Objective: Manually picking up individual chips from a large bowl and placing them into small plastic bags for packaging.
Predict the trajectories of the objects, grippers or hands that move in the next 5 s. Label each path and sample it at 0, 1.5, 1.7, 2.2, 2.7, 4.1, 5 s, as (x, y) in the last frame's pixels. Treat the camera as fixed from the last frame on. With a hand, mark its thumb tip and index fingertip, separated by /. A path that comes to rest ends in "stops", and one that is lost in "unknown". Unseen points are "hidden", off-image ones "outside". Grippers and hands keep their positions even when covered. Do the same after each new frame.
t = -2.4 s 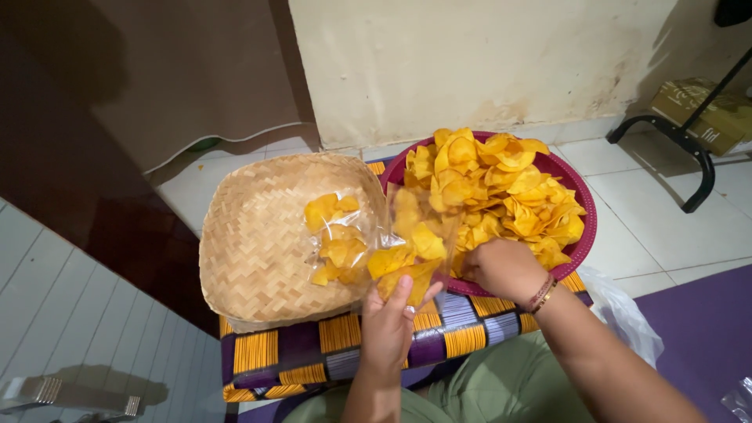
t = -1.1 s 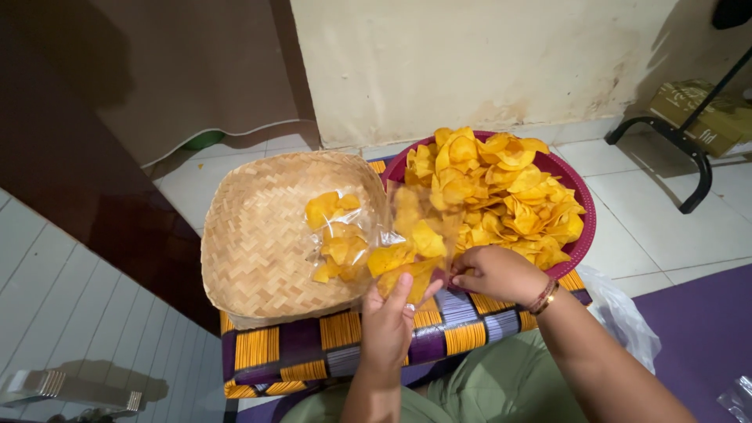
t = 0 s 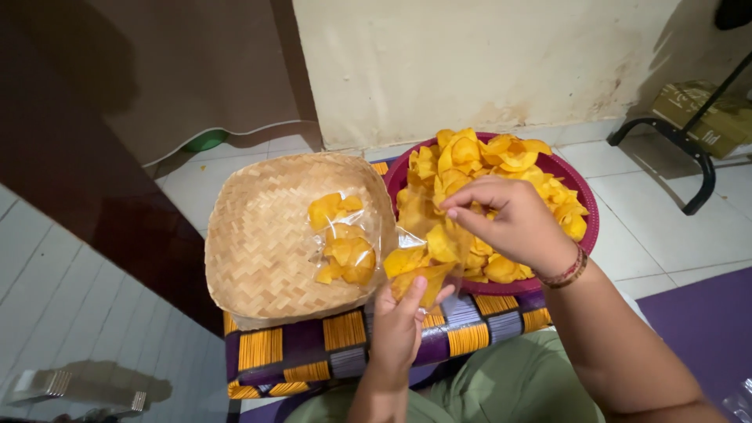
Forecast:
clear plastic bag filled with chips: (423, 258) (458, 302) (460, 309) (459, 307) (457, 276) (359, 258) (353, 253)
left hand: (420, 280)/(429, 267) (429, 272)/(442, 255) (428, 279)/(439, 267) (413, 289)/(429, 284) (426, 299)/(421, 290) (358, 257)/(350, 230) (437, 279)/(438, 286)
right hand: (454, 214)/(448, 209) (496, 265)/(469, 267) (494, 272)/(473, 270) (495, 281)/(482, 277) (487, 288)/(477, 285) (649, 275)/(658, 262) (540, 276)/(546, 281)

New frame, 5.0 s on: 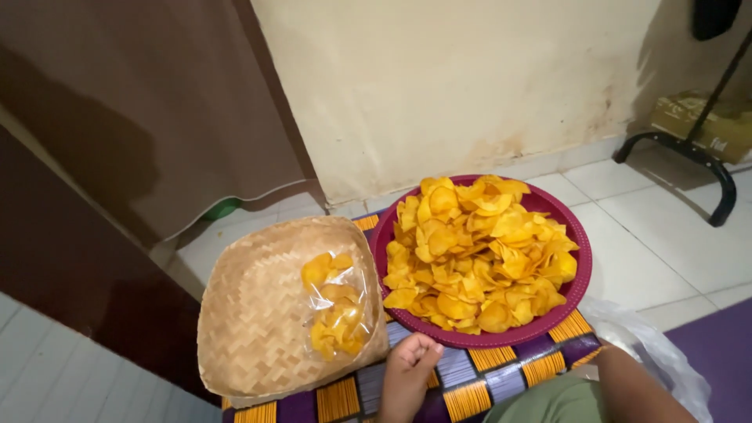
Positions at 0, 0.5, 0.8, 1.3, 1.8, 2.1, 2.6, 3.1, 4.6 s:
small clear plastic bag: hidden hidden hidden (629, 328) (604, 280) (544, 306) (463, 354) (445, 398) (461, 371)
left hand: (439, 349)/(441, 356) (442, 353)/(445, 362) (443, 353)/(446, 361) (443, 353)/(446, 360) (446, 356)/(449, 360) (446, 359)/(451, 358) (436, 405)/(455, 340) (437, 379)/(442, 368) (454, 385)/(450, 366)
right hand: (569, 326)/(578, 331) (601, 344)/(603, 355) (619, 350)/(618, 361) (676, 335)/(677, 329) (698, 298)/(697, 298) (610, 317)/(607, 313) (501, 422)/outside outside/(469, 396) (471, 322)/(466, 290)

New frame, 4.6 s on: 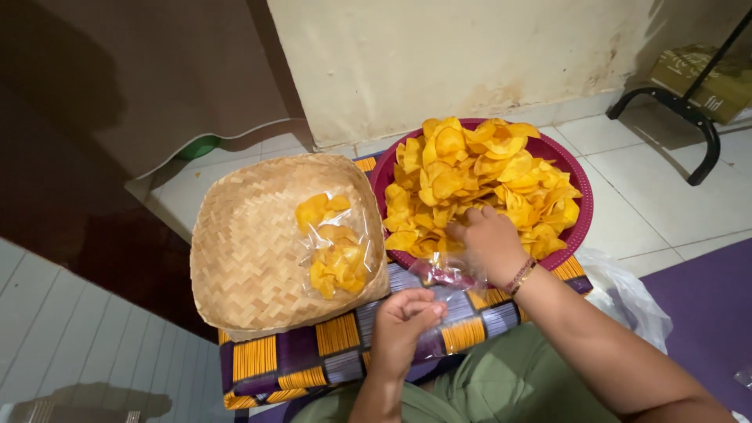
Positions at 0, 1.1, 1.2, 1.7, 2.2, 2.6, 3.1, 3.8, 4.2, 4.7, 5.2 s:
small clear plastic bag: (444, 300) (446, 298) (447, 298) (450, 300) (439, 262) (437, 254) (433, 262) (429, 281) (434, 272) stops
oval yellow chip: hidden (450, 231) (442, 247) (460, 304) (448, 284) (442, 281) (440, 290) (446, 300) stops
rounded yellow chip: hidden hidden hidden hidden hidden (441, 178) (439, 188) (409, 293) (412, 297) stops
long yellow chip: hidden hidden hidden hidden hidden hidden hidden hidden hidden (485, 179) (484, 196)
left hand: (437, 311)/(433, 295) (438, 312)/(435, 293) (438, 313)/(435, 294) (438, 315)/(437, 291) (434, 314)/(427, 266) (429, 300)/(426, 269) (429, 304)/(429, 274) (430, 305)/(436, 282) (429, 302)/(433, 276) stops
right hand: (454, 256)/(451, 225) (471, 223)/(469, 221) (462, 241)/(458, 235) (472, 289)/(458, 288) (454, 262)/(449, 256) (458, 183)/(452, 171) (462, 190)/(459, 172) (442, 271)/(427, 272) (499, 149)/(507, 108) (480, 202)/(479, 161) (494, 213)/(482, 184)

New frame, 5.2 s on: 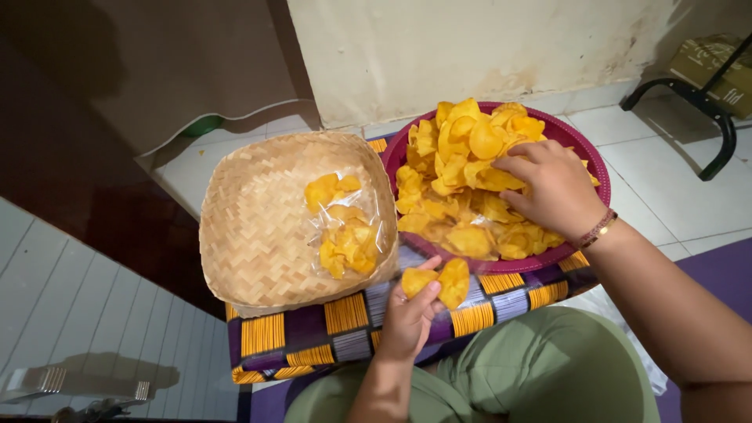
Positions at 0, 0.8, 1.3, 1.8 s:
long yellow chip: (499, 179) (497, 178) (450, 249) (420, 265)
right hand: (508, 196)/(498, 166) (505, 201)/(491, 171) (473, 242)/(446, 212) (512, 199)/(505, 184)

